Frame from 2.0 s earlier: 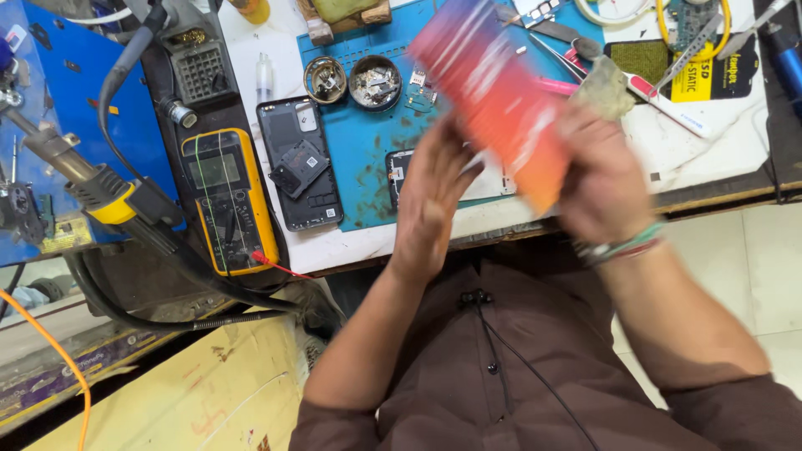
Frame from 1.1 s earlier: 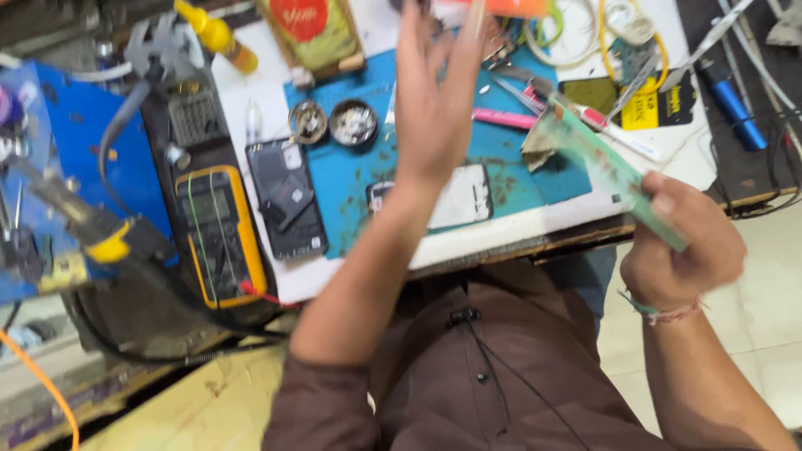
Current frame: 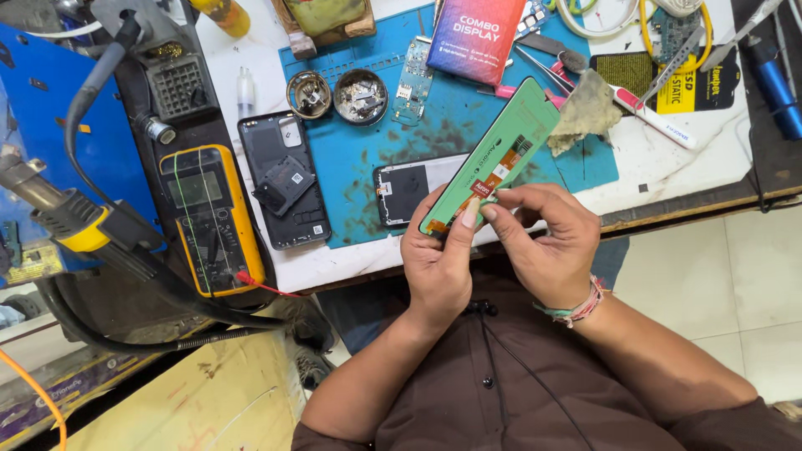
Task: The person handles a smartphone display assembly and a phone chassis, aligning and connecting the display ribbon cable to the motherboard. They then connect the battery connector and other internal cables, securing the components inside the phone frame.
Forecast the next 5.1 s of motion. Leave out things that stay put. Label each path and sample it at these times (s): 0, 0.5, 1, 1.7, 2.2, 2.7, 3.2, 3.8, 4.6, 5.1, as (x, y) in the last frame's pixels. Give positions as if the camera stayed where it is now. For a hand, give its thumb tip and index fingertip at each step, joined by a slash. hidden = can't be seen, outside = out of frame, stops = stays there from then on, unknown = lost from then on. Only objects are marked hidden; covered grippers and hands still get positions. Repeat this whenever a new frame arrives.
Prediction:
green-backed display assembly with ribbon cable: (491, 159) (499, 168) (493, 168) (490, 163) (489, 165) (497, 172) (514, 175) (469, 177) (530, 189) (567, 225)
left hand: (468, 217)/(462, 186) (479, 218)/(477, 190) (475, 219)/(471, 194) (472, 217)/(465, 191) (472, 216)/(465, 190) (480, 219)/(470, 188) (494, 220)/(490, 189) (446, 220)/(448, 202) (444, 210)/(486, 193) (506, 247)/(469, 187)
right hand: (491, 208)/(504, 193) (505, 205)/(507, 188) (495, 212)/(495, 201) (501, 212)/(496, 205) (500, 210)/(511, 197) (498, 202)/(505, 191) (522, 174)/(538, 175) (613, 123)/(614, 116) (559, 251)/(561, 150) (558, 278)/(571, 182)

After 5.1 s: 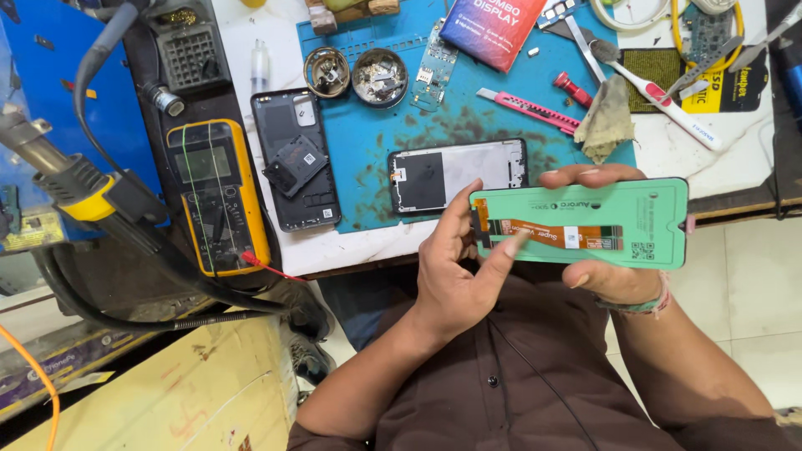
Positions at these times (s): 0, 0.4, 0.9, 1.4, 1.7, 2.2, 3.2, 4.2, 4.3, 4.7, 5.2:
green-backed display assembly with ribbon cable: (580, 224) (586, 235) (603, 227) (597, 232) (633, 225) (701, 188) (614, 193) (542, 220) (541, 222) (535, 223) (525, 224)
phone chassis frame: (457, 177) (457, 177) (457, 177) (457, 177) (457, 177) (457, 177) (429, 199) (431, 224) (431, 226) (444, 245) (461, 274)
left hand: (515, 244)/(481, 180) (501, 251)/(476, 184) (485, 237)/(473, 180) (506, 240)/(519, 221) (494, 249)/(502, 209) (426, 220)/(394, 149) (384, 225)/(409, 130) (411, 294)/(416, 167) (415, 296)/(416, 169) (447, 316)/(435, 184) (475, 334)/(466, 216)
right hand: (568, 277)/(587, 180) (553, 283)/(592, 190) (580, 274)/(615, 181) (572, 291)/(606, 178) (589, 278)/(638, 152) (710, 232)/(753, 123) (581, 252)/(636, 133) (538, 280)/(545, 170) (538, 283)/(543, 170) (533, 285)/(532, 172) (526, 290)/(520, 169)

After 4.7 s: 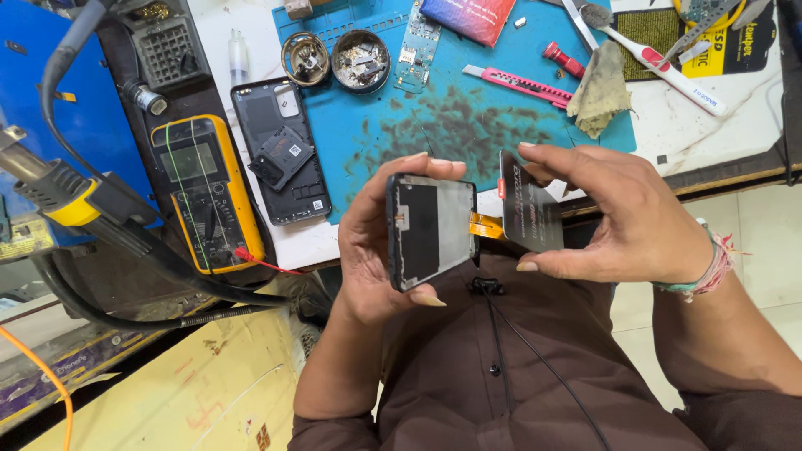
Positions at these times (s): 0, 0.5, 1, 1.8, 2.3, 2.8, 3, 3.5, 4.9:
green-backed display assembly with ribbon cable: (530, 203) (519, 205) (518, 203) (540, 194) (521, 165) (537, 94) (572, 89) (555, 85) (555, 85)
phone chassis frame: (432, 231) (451, 261) (457, 274) (428, 247) (415, 212) (417, 192) (434, 186) (406, 186) (399, 195)
left hand: (435, 306)/(419, 167) (467, 323)/(452, 199) (477, 333)/(458, 211) (452, 330)/(407, 180) (450, 267)/(388, 156) (449, 237)/(391, 142) (467, 234)/(409, 137) (440, 232)/(371, 141) (417, 251)/(357, 149)
right hand: (530, 268)/(524, 148) (522, 273)/(511, 146) (517, 273)/(510, 143) (532, 271)/(555, 122) (519, 237)/(520, 114) (511, 147)/(526, 81) (551, 122)/(564, 73) (569, 117)/(602, 93) (475, 173)/(467, 166)

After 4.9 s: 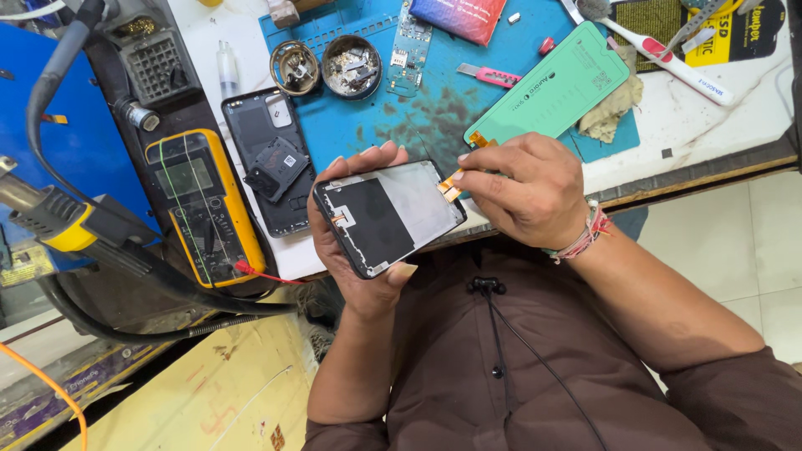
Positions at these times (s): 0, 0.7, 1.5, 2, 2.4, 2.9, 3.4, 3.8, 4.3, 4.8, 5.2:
green-backed display assembly with ribbon cable: (549, 90) (549, 90) (539, 109) (537, 112) (525, 139) (501, 151) (481, 188) (465, 224) (424, 210) (399, 200) (409, 211)
phone chassis frame: (390, 217) (402, 218) (440, 212) (437, 212) (428, 211) (426, 210) (432, 222) (433, 231) (425, 216) (401, 202) (410, 212)
left hand: (409, 276)/(345, 168) (424, 275)/(364, 169) (486, 263)/(407, 173) (485, 261)/(405, 176) (465, 264)/(393, 176) (459, 265)/(392, 170) (467, 280)/(409, 177) (473, 286)/(414, 184) (417, 272)/(385, 158) (349, 196)/(363, 142) (364, 193)/(372, 151)
right hand: (469, 184)/(460, 178) (473, 189)/(459, 178) (533, 130)/(609, 55) (542, 132)/(633, 48) (508, 204)/(494, 95) (499, 235)/(464, 116) (483, 248)/(446, 137) (478, 255)/(440, 157) (447, 271)/(438, 193) (504, 207)/(500, 139) (486, 221)/(472, 231)

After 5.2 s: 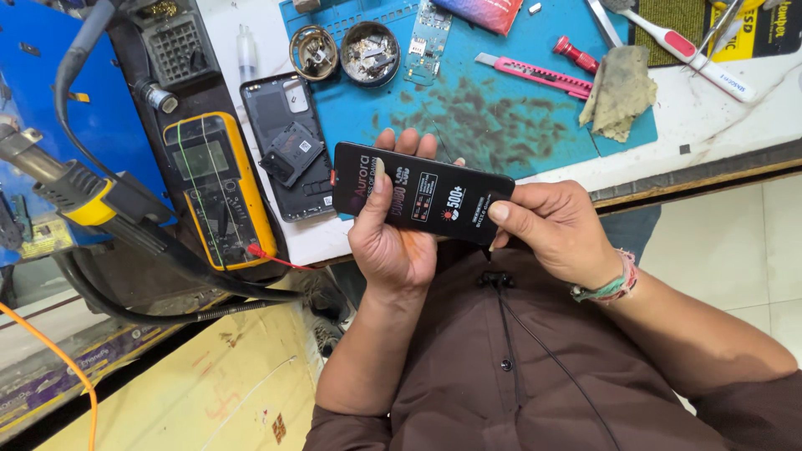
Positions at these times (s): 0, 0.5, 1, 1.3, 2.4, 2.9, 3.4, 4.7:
green-backed display assembly with ribbon cable: (424, 194) (424, 196) (438, 205) (448, 202) (441, 200) (417, 213) (352, 217) (473, 139)
phone chassis frame: (424, 197) (424, 199) (438, 203) (448, 197) (441, 200) (417, 213) (352, 217) (473, 139)
left hand: (380, 175)/(388, 135) (386, 179)/(391, 140) (401, 199)/(413, 156) (401, 206)/(401, 137) (424, 208)/(450, 150) (382, 215)/(394, 176) (308, 232)/(330, 183) (428, 225)/(422, 202)
right hand: (500, 209)/(485, 219) (501, 206)/(486, 206) (510, 222)/(503, 215) (500, 235)/(504, 211) (521, 210)/(501, 197) (496, 97)/(524, 54) outside (546, 156)/(550, 133)

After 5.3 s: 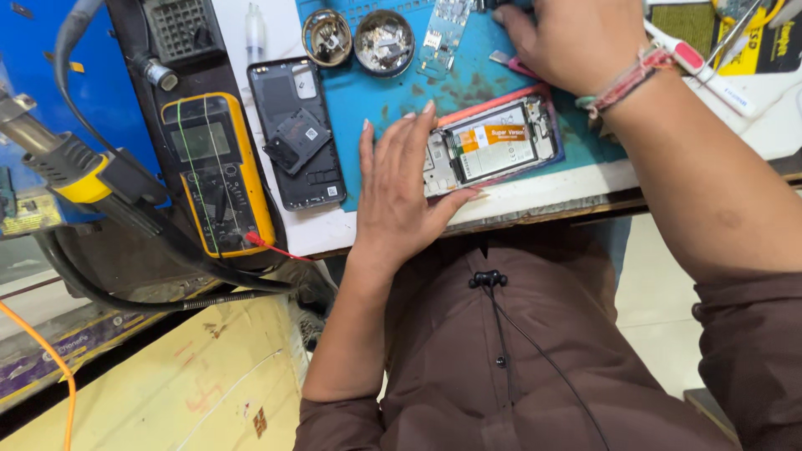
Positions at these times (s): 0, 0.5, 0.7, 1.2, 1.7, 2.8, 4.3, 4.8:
small blue charging circuit board: (525, 19) (557, 29) (570, 33) (545, 117) (533, 124) (537, 124) (531, 116) (525, 115)
left hand: (478, 196)/(425, 107) (477, 190)/(418, 101) (479, 190)/(420, 101) (477, 192)/(430, 105) (520, 188)/(506, 148) (534, 169)/(519, 84) (526, 166)/(511, 85) (524, 165)/(507, 78)

